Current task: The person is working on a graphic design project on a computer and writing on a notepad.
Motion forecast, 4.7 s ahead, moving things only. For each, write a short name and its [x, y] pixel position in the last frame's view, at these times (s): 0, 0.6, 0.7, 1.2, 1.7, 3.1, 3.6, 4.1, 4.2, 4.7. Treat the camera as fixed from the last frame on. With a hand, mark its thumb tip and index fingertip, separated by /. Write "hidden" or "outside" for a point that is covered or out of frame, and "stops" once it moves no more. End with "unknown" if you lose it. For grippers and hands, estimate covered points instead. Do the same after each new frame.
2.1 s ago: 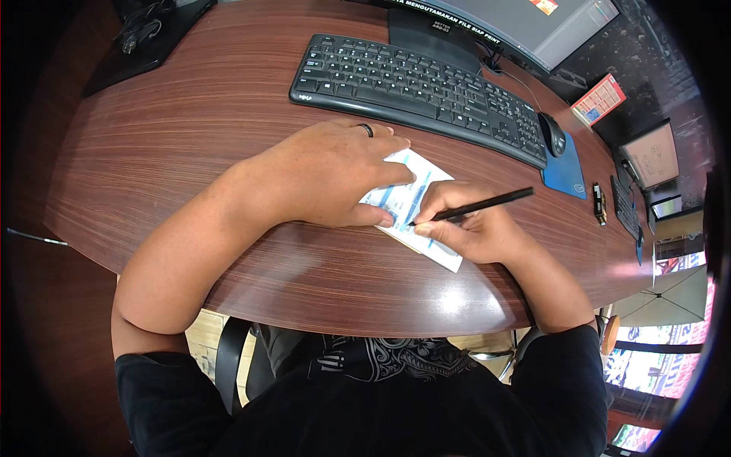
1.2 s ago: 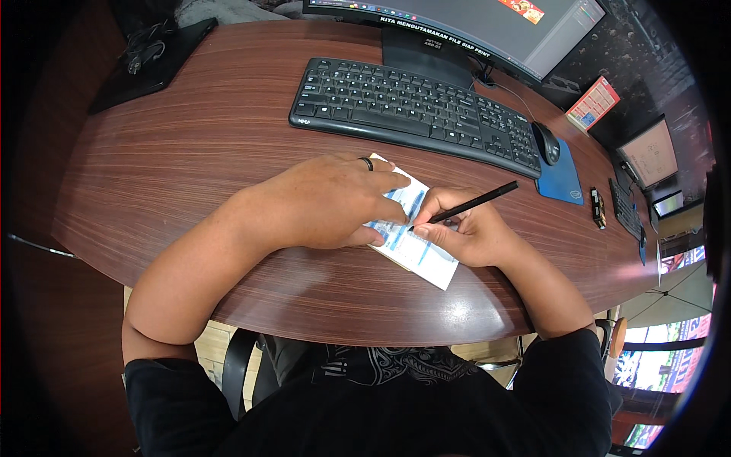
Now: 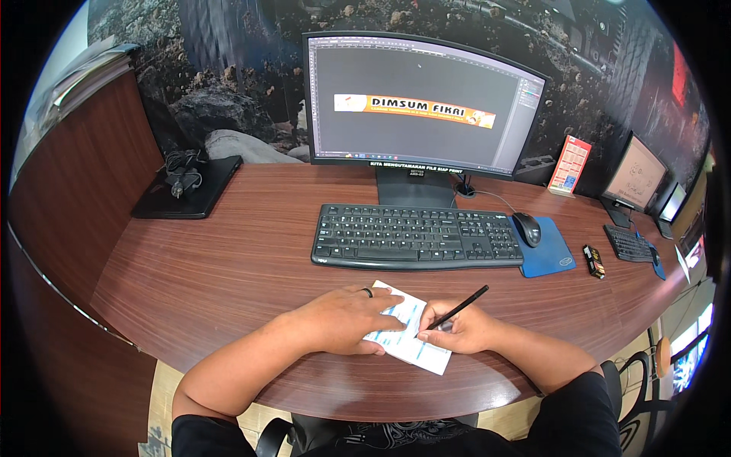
black pen: [453, 312] [451, 298] [451, 302] [448, 303] [450, 303] [448, 297] [455, 286] [460, 285] [482, 274] [479, 294]
right hand: [421, 340]/[421, 332] [417, 327]/[419, 320] [417, 329]/[418, 322] [416, 327]/[417, 322] [415, 326]/[417, 322] [414, 320]/[418, 317] [421, 308]/[425, 306] [428, 304]/[432, 303] [442, 297]/[447, 295] [448, 319]/[452, 316]

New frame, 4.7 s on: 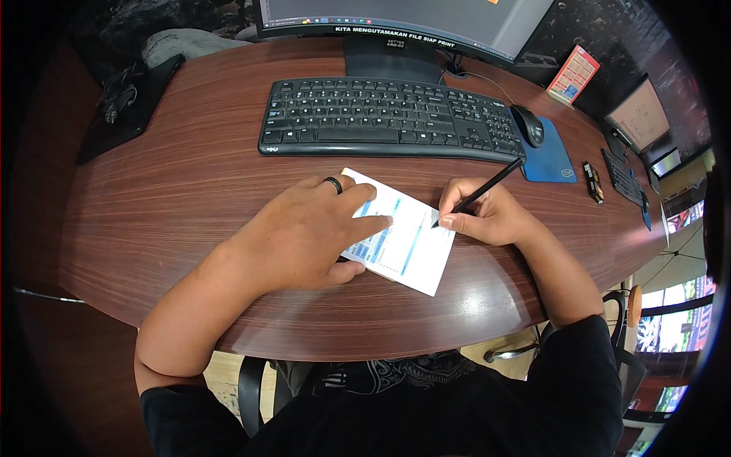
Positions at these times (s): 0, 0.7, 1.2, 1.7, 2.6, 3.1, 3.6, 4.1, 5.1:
black pen: [479, 193] [482, 190] [477, 223] [455, 214] [454, 220] [455, 204] [446, 214] [441, 210] [445, 203]
right hand: [439, 222]/[444, 217] [441, 217]/[445, 215] [430, 260]/[434, 253] [408, 249]/[408, 240] [407, 245]/[409, 239] [410, 233]/[412, 227] [406, 240]/[405, 233] [401, 239]/[401, 231] [402, 235]/[406, 225]

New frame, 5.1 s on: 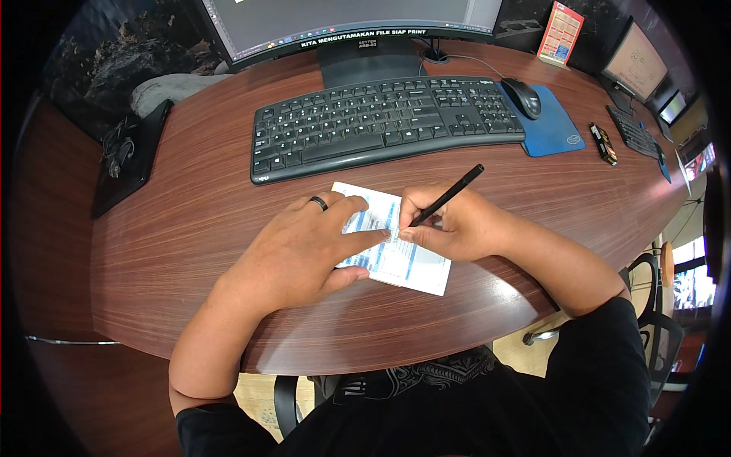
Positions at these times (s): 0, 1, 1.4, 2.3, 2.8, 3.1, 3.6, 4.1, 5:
black pen: [442, 201] [444, 195] [451, 179] [476, 212] [473, 224] [484, 225] [477, 220] [427, 179] [432, 217]
left hand: [362, 278]/[379, 240] [361, 274]/[382, 238] [360, 276]/[382, 236] [359, 275]/[380, 232] [360, 276]/[382, 231] [360, 279]/[382, 225] [337, 266]/[346, 206] [343, 264]/[362, 224] [354, 257]/[359, 223]
right hand: [402, 241]/[405, 231] [408, 232]/[408, 225] [407, 219]/[412, 213] [441, 260]/[444, 252] [438, 270]/[440, 264] [442, 269]/[447, 259] [439, 262]/[444, 253] [388, 221]/[393, 215] [390, 254]/[394, 247]

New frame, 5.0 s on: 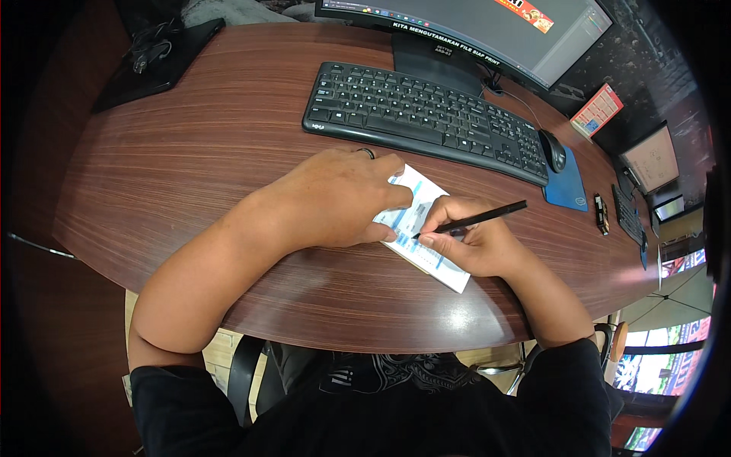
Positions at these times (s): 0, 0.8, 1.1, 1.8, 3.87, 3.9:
black pen: [471, 221] [470, 219] [474, 212] [475, 212] [461, 203] [461, 202]
white and blue notepad: [420, 227] [421, 228] [422, 228] [421, 228] [435, 235] [435, 235]
right hand: [422, 242]/[426, 237] [422, 240]/[426, 236] [424, 236]/[429, 233] [423, 236]/[429, 233] [413, 223]/[416, 216] [413, 223]/[416, 216]

